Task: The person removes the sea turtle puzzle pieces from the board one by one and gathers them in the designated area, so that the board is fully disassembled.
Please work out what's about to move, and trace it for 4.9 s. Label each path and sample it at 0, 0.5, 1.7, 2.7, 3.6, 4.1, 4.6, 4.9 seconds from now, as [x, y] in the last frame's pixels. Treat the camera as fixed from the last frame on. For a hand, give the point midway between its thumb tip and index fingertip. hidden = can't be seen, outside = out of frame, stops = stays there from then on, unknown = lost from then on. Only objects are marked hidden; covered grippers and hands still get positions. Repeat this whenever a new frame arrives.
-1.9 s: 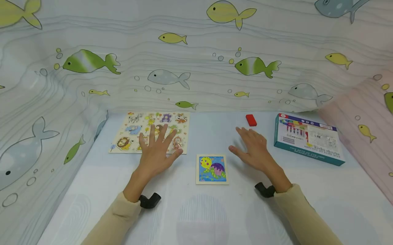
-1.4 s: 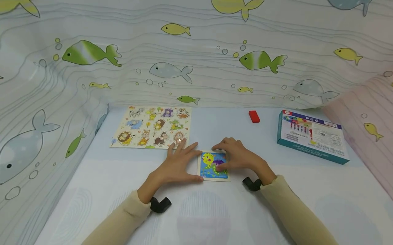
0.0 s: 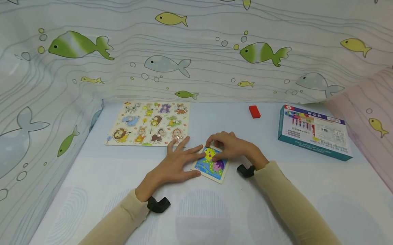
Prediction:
blue and yellow turtle head corner piece: [209, 152] [209, 152] [208, 151] [212, 140] [215, 130] [212, 123] stops
right hand: [207, 155] [205, 155] [204, 153] [208, 137] [213, 130] [211, 122] stops

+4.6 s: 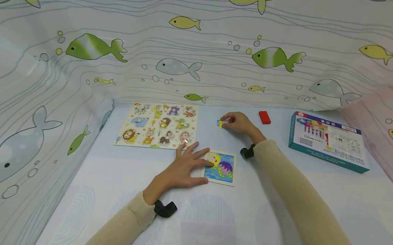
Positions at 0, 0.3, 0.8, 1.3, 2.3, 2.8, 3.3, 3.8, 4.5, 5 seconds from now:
blue, yellow and purple edge piece: [220, 158] [220, 158] [220, 158] [220, 158] [220, 156] [220, 156] [220, 156] [219, 154] [221, 147] [230, 134]
right hand: [219, 123] [219, 123] [225, 126] [218, 157] [215, 157] [216, 157] [216, 157] [215, 156] [217, 146] [227, 133]

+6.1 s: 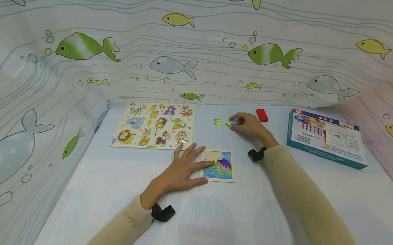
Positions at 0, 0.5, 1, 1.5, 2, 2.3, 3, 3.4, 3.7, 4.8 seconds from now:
right hand: [227, 124] [227, 123] [227, 122] [227, 122] [225, 120] [218, 122] [215, 119] [225, 124] [224, 149] [223, 161]

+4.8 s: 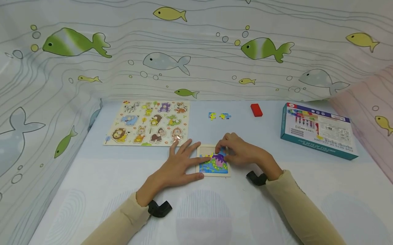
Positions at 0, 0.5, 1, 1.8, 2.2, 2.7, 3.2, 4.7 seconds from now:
blue and purple corner piece: [222, 152] [222, 150] [221, 150] [236, 124] [236, 120] [236, 120] stops
right hand: [218, 157] [216, 153] [215, 152] [233, 125] [233, 121] [232, 120] [233, 118] [211, 145]

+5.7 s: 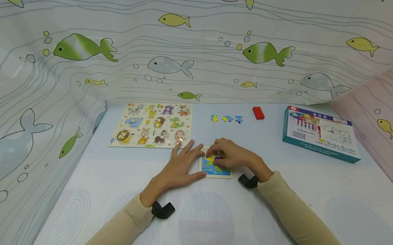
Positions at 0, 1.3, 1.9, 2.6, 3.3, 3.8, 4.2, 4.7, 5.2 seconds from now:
blue and yellow edge piece: [208, 162] [208, 161] [208, 160] [208, 159] [222, 138] [218, 131] [217, 129] stops
right hand: [207, 162] [207, 161] [205, 162] [204, 161] [218, 140] [214, 131] stops

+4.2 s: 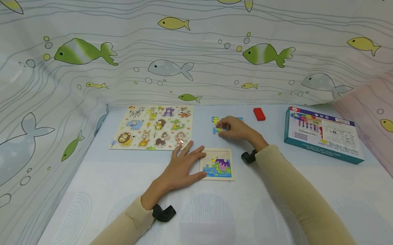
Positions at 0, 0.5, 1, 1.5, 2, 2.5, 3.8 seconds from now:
right hand: [215, 131] [214, 130] [215, 131] [218, 158] [214, 163] stops

